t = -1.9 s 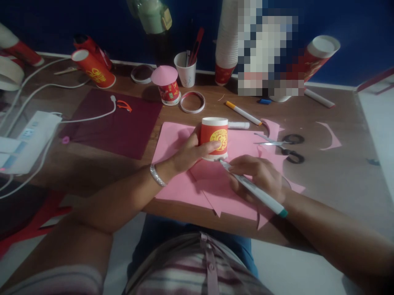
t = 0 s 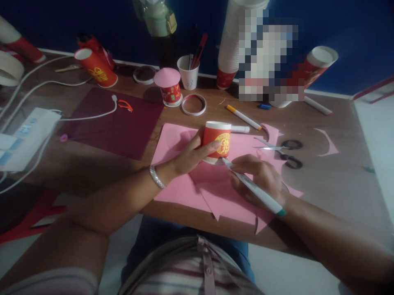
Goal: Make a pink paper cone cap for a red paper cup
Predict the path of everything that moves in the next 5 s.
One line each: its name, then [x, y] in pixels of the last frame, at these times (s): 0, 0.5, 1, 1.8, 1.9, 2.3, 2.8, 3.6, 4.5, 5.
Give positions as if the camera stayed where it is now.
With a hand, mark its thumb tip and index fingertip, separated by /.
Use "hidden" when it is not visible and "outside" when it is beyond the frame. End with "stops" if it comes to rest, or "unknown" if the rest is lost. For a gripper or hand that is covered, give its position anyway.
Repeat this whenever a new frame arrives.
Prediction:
left hand: [221, 142]/[219, 135] [221, 141]/[219, 135] [220, 141]/[219, 135] [219, 139]/[224, 133] [219, 140]/[225, 131] [218, 140]/[221, 136] [219, 139]/[224, 127] [220, 140]/[222, 133] stops

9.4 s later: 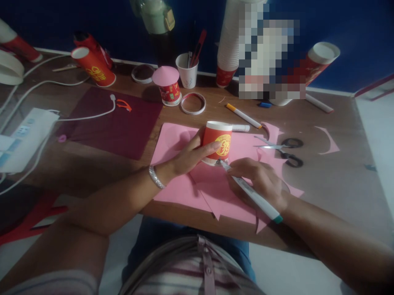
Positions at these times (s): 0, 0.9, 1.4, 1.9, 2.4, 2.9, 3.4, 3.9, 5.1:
left hand: [221, 142]/[220, 134] [221, 142]/[223, 132] [217, 141]/[220, 133] [218, 142]/[220, 133] [215, 134]/[220, 127] [215, 134]/[218, 132] [213, 134]/[219, 130] [216, 136]/[218, 134] [217, 139]/[220, 132]
right hand: [230, 174]/[228, 175] [231, 169]/[232, 168] [231, 170]/[231, 172] [230, 171]/[230, 173] [233, 176]/[234, 179] [231, 182]/[225, 181] [228, 178]/[229, 178] stops

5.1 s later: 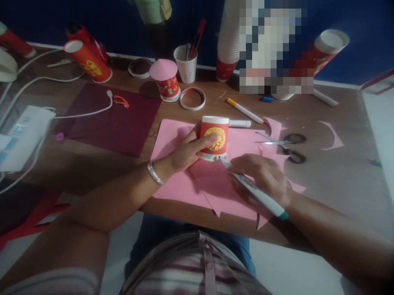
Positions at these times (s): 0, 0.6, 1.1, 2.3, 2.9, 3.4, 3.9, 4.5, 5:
right hand: [229, 172]/[230, 174] [229, 175]/[228, 177] [227, 180]/[224, 179] [230, 171]/[226, 172] [228, 174]/[228, 175] [229, 172]/[229, 173] [230, 170]/[229, 172] [228, 173]/[228, 174] [228, 174]/[228, 176]

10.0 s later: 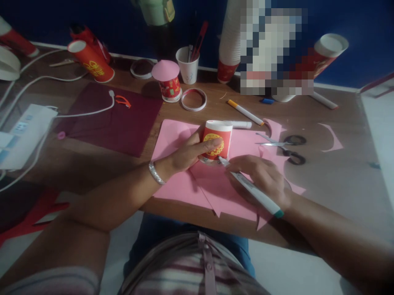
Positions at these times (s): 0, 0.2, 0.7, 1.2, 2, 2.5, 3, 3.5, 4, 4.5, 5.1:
red paper cup with gold emblem: [217, 142] [217, 142] [214, 140] [214, 140] [214, 139] [213, 135] [212, 137] stops
white marker with green end: [251, 187] [253, 185] [253, 184] [253, 185] [255, 193] [251, 187] [253, 187] [252, 187] stops
left hand: [221, 140]/[220, 133] [222, 139]/[221, 133] [219, 136]/[220, 131] [217, 134]/[218, 129] [217, 134]/[220, 129] [210, 126]/[217, 119] [218, 131]/[217, 128] [218, 132]/[216, 129] [218, 134]/[218, 128] stops

